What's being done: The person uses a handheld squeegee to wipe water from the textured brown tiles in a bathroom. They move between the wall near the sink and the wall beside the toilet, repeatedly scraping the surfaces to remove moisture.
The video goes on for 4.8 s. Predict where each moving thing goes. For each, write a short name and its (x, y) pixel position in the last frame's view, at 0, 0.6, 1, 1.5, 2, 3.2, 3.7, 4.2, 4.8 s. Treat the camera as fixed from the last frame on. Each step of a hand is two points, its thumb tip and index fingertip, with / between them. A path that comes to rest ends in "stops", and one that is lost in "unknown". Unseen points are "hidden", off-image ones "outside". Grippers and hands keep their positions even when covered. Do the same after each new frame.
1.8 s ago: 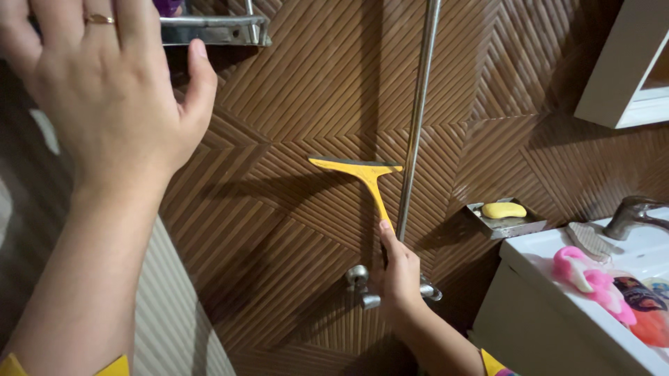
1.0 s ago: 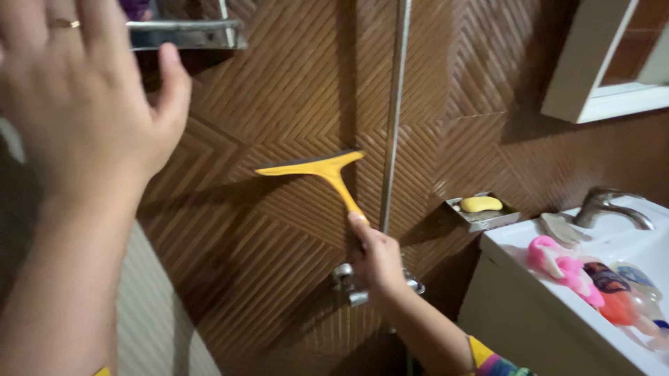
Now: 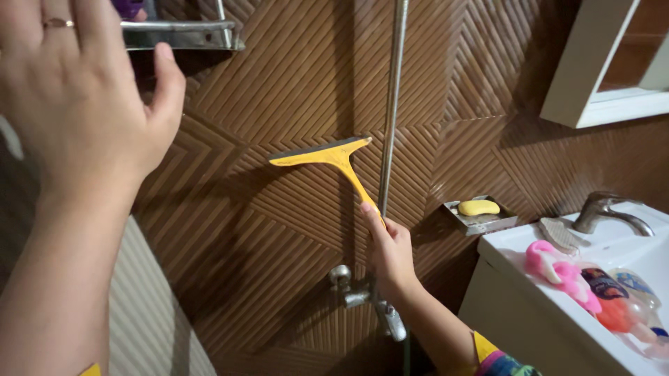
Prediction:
yellow handheld squeegee: (346, 169) (359, 171) (353, 175) (362, 231) (351, 177) (476, 302) outside outside outside
right hand: (368, 210)/(372, 235) (372, 208)/(360, 231) (378, 211)/(380, 238) (388, 272)/(389, 288) (363, 225)/(364, 233) (488, 352)/(474, 362) outside outside unknown

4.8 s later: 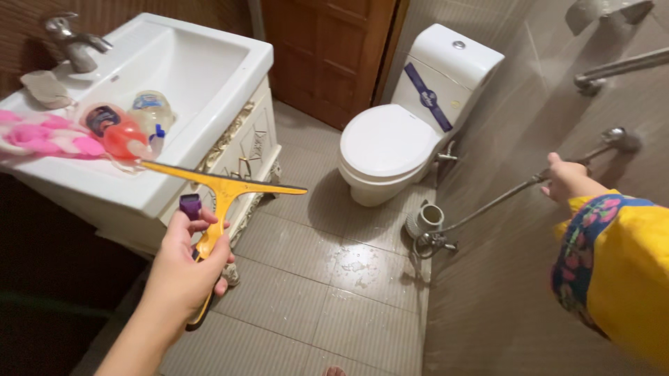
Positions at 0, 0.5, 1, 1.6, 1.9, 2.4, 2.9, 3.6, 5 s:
yellow handheld squeegee: (222, 207) (66, 250) outside outside outside outside outside outside (224, 252)
chrome bidet sprayer with hose: (587, 157) (421, 140) (261, 264) (429, 361) (470, 334) (483, 312) (471, 333) (450, 358) (617, 174)
left hand: (229, 238)/(214, 221) (87, 288)/(58, 271) outside outside outside outside outside outside (241, 294)/(217, 279)
right hand: (552, 154)/(555, 162) (412, 162)/(415, 150) (292, 212)/(287, 217) (371, 244)/(362, 247) (390, 229)/(381, 236) (395, 223)/(388, 228) (379, 237)/(373, 241) (372, 247)/(366, 253) (575, 173)/(576, 180)

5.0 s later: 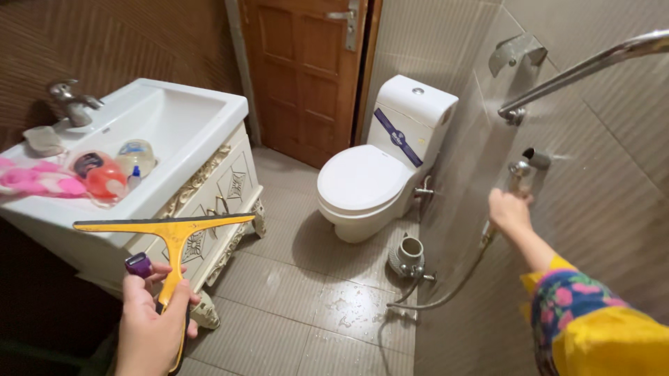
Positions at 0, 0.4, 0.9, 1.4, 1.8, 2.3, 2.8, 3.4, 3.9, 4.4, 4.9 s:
yellow handheld squeegee: (176, 249) (174, 254) (160, 267) (152, 270) (70, 314) outside outside outside outside outside outside
chrome bidet sprayer with hose: (512, 191) (508, 178) (505, 177) (519, 177) hidden hidden hidden hidden hidden hidden hidden
left hand: (186, 282)/(168, 270) (184, 288)/(166, 273) (168, 300)/(150, 287) (159, 304)/(142, 290) (89, 349)/(63, 341) outside outside unknown
right hand: (497, 196)/(502, 202) (492, 179)/(513, 178) (493, 165)/(509, 177) (501, 165)/(515, 179) (476, 189)/(484, 201) (268, 244)/(271, 265) outside outside outside outside outside

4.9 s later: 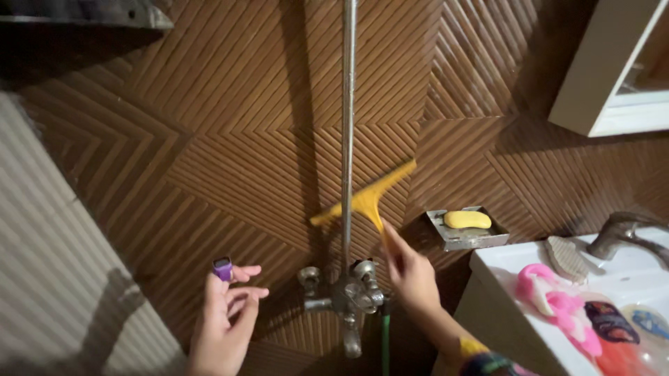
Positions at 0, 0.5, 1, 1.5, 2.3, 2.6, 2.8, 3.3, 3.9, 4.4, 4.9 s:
yellow handheld squeegee: (373, 214) (361, 204) (398, 238) (360, 219) (305, 247) (238, 253) (162, 215) (304, 287) (319, 260) (177, 184) (341, 251)
left hand: (255, 294)/(245, 272) (244, 290)/(237, 269) (239, 291)/(230, 270) (198, 302)/(188, 278) (105, 344)/(91, 324) (59, 346)/(45, 334) (34, 351)/(20, 336) (49, 346)/(43, 324) (136, 330)/(127, 299) (127, 329)/(113, 292) (173, 316)/(161, 285)
right hand: (385, 253)/(388, 217) (383, 247)/(380, 212) (408, 270)/(414, 246) (376, 270)/(383, 236) (310, 280)/(323, 273) (235, 286)/(259, 276) (178, 259)/(205, 231) (298, 295)/(304, 305) (320, 272)/(325, 277) (190, 219)/(213, 210) (340, 281)/(341, 279)

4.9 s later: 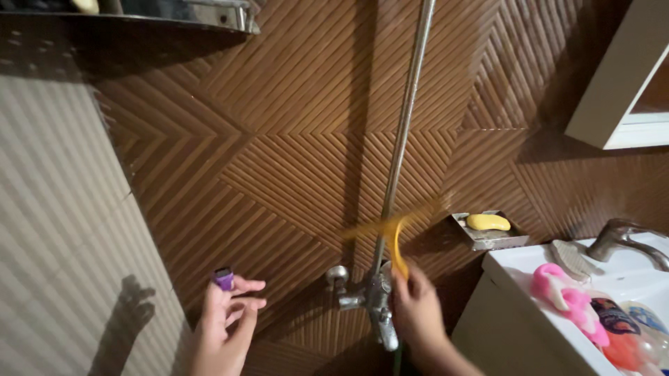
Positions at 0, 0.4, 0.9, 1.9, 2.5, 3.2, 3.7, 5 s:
yellow handheld squeegee: (393, 242) (452, 215) (482, 169) (470, 199) (493, 139) (500, 131) (532, 211) (471, 253)
left hand: (251, 304)/(238, 275) (282, 292)/(274, 268) (324, 279)/(320, 256) (344, 273)/(339, 255) (354, 271)/(350, 251) (351, 89)/(332, 61) (348, 95)/(330, 72) (354, 95)/(333, 72)
right hand: (396, 269)/(393, 268) (460, 243)/(453, 255) (481, 194)/(478, 212) (475, 221)/(469, 237) (497, 165)/(491, 188) (503, 164)/(497, 187) (535, 249)/(524, 272) (481, 285)/(478, 317)

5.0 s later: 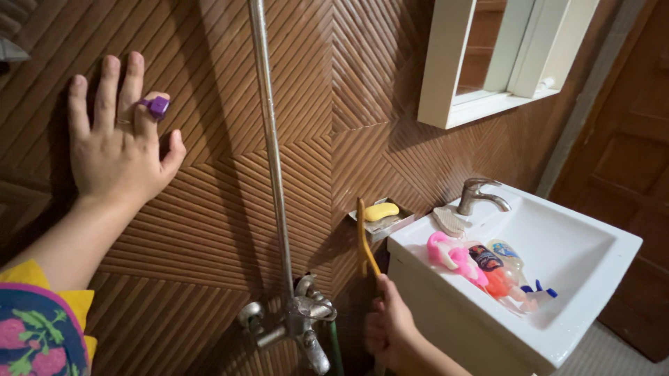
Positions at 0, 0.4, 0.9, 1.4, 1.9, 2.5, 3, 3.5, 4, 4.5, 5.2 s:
yellow handheld squeegee: (366, 249) (399, 273) (402, 240) (393, 267) (399, 301) (356, 236) (383, 270) (418, 294) (364, 289) (365, 276) (392, 273)
left hand: (177, 129)/(145, 107) (174, 131)/(149, 97) (170, 131)/(150, 105) (174, 131)/(154, 104) (172, 131)/(153, 101) (173, 131)/(156, 105) (171, 128)/(154, 101) (169, 131)/(154, 96) (170, 138)/(154, 97) (174, 146)/(158, 98) (179, 152)/(160, 100)
right hand: (383, 275)/(387, 308) (419, 288)/(425, 320) (406, 254)/(400, 281) (398, 295)/(391, 306) (406, 320)/(420, 329) (364, 271)/(368, 266) (386, 300)/(393, 293) (420, 310)/(434, 309) (376, 300)/(379, 318) (375, 281)/(378, 288) (387, 300)/(392, 298)

